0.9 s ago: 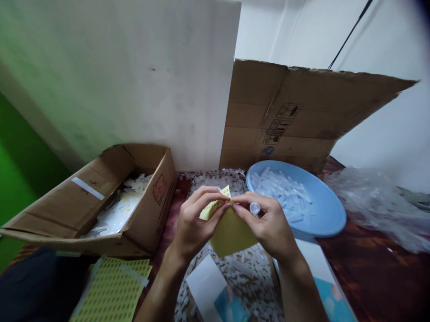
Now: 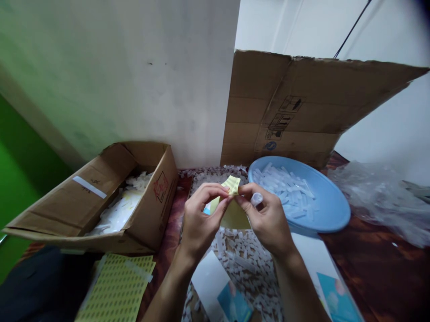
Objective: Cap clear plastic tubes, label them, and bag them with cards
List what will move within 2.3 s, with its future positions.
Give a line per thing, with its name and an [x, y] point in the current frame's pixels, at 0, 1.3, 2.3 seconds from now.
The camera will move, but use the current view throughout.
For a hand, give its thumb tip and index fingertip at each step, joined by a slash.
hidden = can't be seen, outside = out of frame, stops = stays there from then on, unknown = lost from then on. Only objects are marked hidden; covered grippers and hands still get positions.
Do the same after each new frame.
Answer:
yellow sticker sheet: [230, 206] [234, 200] [229, 195]

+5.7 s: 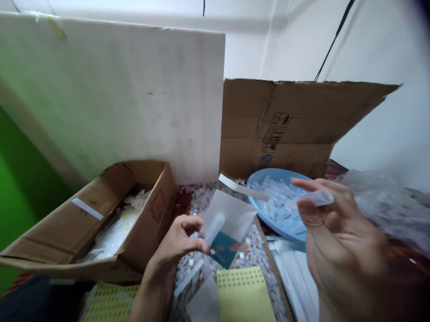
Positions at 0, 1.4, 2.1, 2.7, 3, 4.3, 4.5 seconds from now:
clear bag with card inside: [227, 226] [223, 203] [230, 269] [228, 265] [225, 256] [222, 244] [223, 239]
thin adhesive backing strip: [242, 188] [242, 173] hidden hidden hidden [203, 211] [188, 209]
left hand: [215, 252]/[208, 242] [217, 218]/[224, 206] [221, 220]/[226, 214] [218, 222]/[224, 220] [221, 223]/[225, 217] [195, 211]/[199, 210] [175, 206]/[178, 204]

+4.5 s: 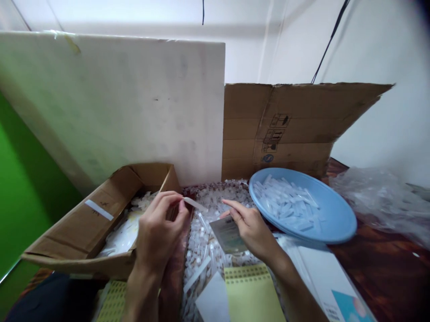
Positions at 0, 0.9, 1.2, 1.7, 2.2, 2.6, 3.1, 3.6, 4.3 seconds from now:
clear plastic tube: hidden hidden hidden hidden [227, 263] [239, 236] [231, 237] [228, 240] [219, 232]
clear bag with card inside: [229, 233] [232, 226] [232, 204] [223, 217] [225, 246] [238, 223] [233, 226] [231, 229] [224, 219]
left hand: [184, 202]/[186, 201] [126, 210]/[125, 201] [232, 223]/[232, 197] [220, 207]/[221, 197] [218, 201]/[219, 208] [225, 206]/[233, 208] [223, 209]/[230, 216] [225, 212]/[232, 220] [214, 206]/[223, 213]
right hand: [230, 208]/[220, 202] [237, 202]/[231, 194] [245, 196]/[237, 185] [243, 199]/[241, 192] [241, 201]/[239, 210] [264, 191]/[261, 196] [255, 198]/[244, 206] [245, 207]/[235, 213] [244, 200]/[242, 194]

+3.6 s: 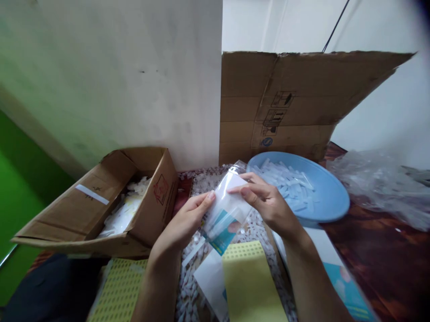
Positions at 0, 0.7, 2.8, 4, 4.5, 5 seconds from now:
clear plastic tube: [222, 222] [213, 214] [221, 198] [224, 196] [216, 196] [212, 193]
clear bag with card inside: [226, 211] [218, 202] [233, 200] [229, 192] [226, 197] [222, 194]
left hand: [220, 195]/[227, 203] [208, 189]/[218, 196] [202, 188]/[211, 185] [204, 188]/[211, 185] [196, 184]/[203, 184] [193, 186]/[203, 188]
right hand: [241, 189]/[230, 195] [240, 183]/[238, 177] unknown

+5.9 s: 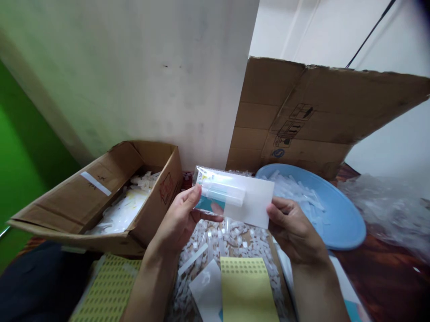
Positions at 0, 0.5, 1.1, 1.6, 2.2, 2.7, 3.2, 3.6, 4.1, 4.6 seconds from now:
clear plastic tube: [224, 198] [218, 196] [221, 199] [220, 196] [238, 192] hidden hidden hidden hidden hidden
clear bag with card inside: [234, 197] [231, 198] [234, 199] [231, 195] [246, 186] [235, 196] [237, 170] [240, 168] [243, 169] [251, 174]
left hand: [202, 186]/[216, 195] [198, 180]/[203, 185] [200, 180]/[205, 185] [202, 180]/[207, 185] [216, 188]/[210, 178] [223, 193]/[223, 193] [222, 194]/[222, 195] [223, 192]/[219, 193] [225, 194]/[220, 199] [233, 197]/[225, 206]
right hand: [266, 207]/[254, 205] [260, 206]/[250, 199] [263, 209]/[253, 202] [262, 199]/[254, 197] [272, 187]/[265, 187] [252, 196]/[251, 194] [258, 199]/[261, 202] [261, 198]/[264, 201] [263, 201]/[265, 208] [270, 192]/[273, 210]

